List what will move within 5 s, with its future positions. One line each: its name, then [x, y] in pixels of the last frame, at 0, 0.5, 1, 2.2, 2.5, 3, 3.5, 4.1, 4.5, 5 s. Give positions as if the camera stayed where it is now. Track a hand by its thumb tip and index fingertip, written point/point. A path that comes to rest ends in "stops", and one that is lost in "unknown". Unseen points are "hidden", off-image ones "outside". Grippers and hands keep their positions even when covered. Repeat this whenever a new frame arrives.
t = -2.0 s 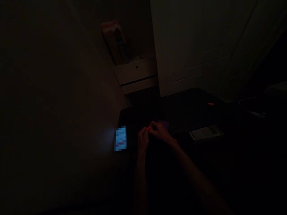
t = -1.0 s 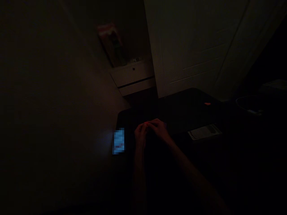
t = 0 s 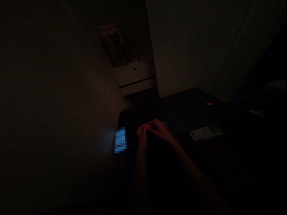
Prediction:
right hand: [149, 129]/[148, 126] [150, 128]/[148, 125] [148, 127]/[148, 126] [151, 126]/[147, 125] [150, 125]/[147, 124] [149, 124]/[148, 125] [150, 123]/[148, 125] [148, 126]/[147, 127] [148, 125]/[147, 125] [163, 118]/[162, 117]

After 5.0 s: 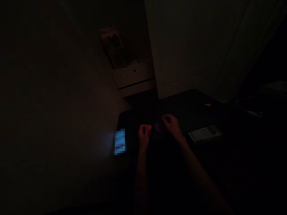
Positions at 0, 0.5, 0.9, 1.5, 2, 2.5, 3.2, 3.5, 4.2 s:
right hand: [163, 119]/[161, 118] [166, 123]/[165, 119] [165, 121]/[165, 119] [152, 127]/[150, 125] [153, 126]/[151, 125] [154, 124]/[152, 122] [152, 128]/[151, 127] [149, 128]/[148, 127] [152, 127]/[151, 126]

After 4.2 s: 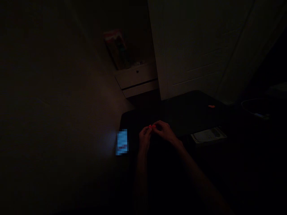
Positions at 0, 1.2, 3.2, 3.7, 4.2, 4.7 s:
left hand: [152, 127]/[152, 127] [147, 126]/[148, 127] [146, 128]/[147, 127] [147, 127]/[148, 127] stops

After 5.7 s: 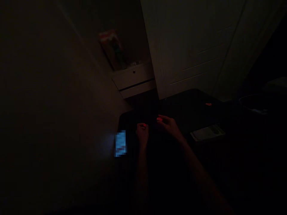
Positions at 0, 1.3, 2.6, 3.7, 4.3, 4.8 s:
left hand: [147, 125]/[144, 124] [149, 128]/[148, 127] [149, 129]/[147, 128] [151, 129]/[150, 128] [151, 130]/[150, 130] [152, 129]/[151, 127]
right hand: [157, 121]/[157, 116] [150, 129]/[148, 128] [149, 128]/[147, 128] [151, 128]/[149, 126] [151, 130]/[150, 130] [153, 126]/[152, 127]

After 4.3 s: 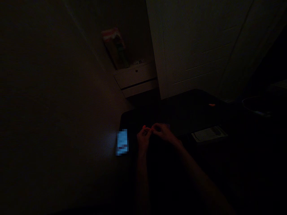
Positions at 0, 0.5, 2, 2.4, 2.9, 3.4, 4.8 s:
left hand: [152, 130]/[151, 130] [153, 129]/[152, 127] [149, 129]/[150, 130] stops
right hand: [152, 130]/[151, 130] [154, 126]/[153, 126] [149, 131]/[145, 130] [148, 129]/[147, 130] [150, 127]/[149, 127] [151, 127]/[149, 128] [149, 131]/[147, 129]

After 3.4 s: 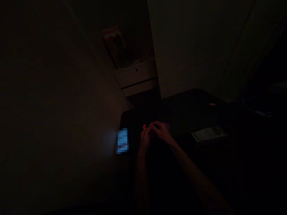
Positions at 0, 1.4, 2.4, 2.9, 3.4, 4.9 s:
right hand: [151, 126]/[149, 127] [149, 130]/[147, 128] [148, 129]/[146, 130] [147, 128]/[145, 126] [147, 131]/[146, 128] [152, 130]/[151, 131]

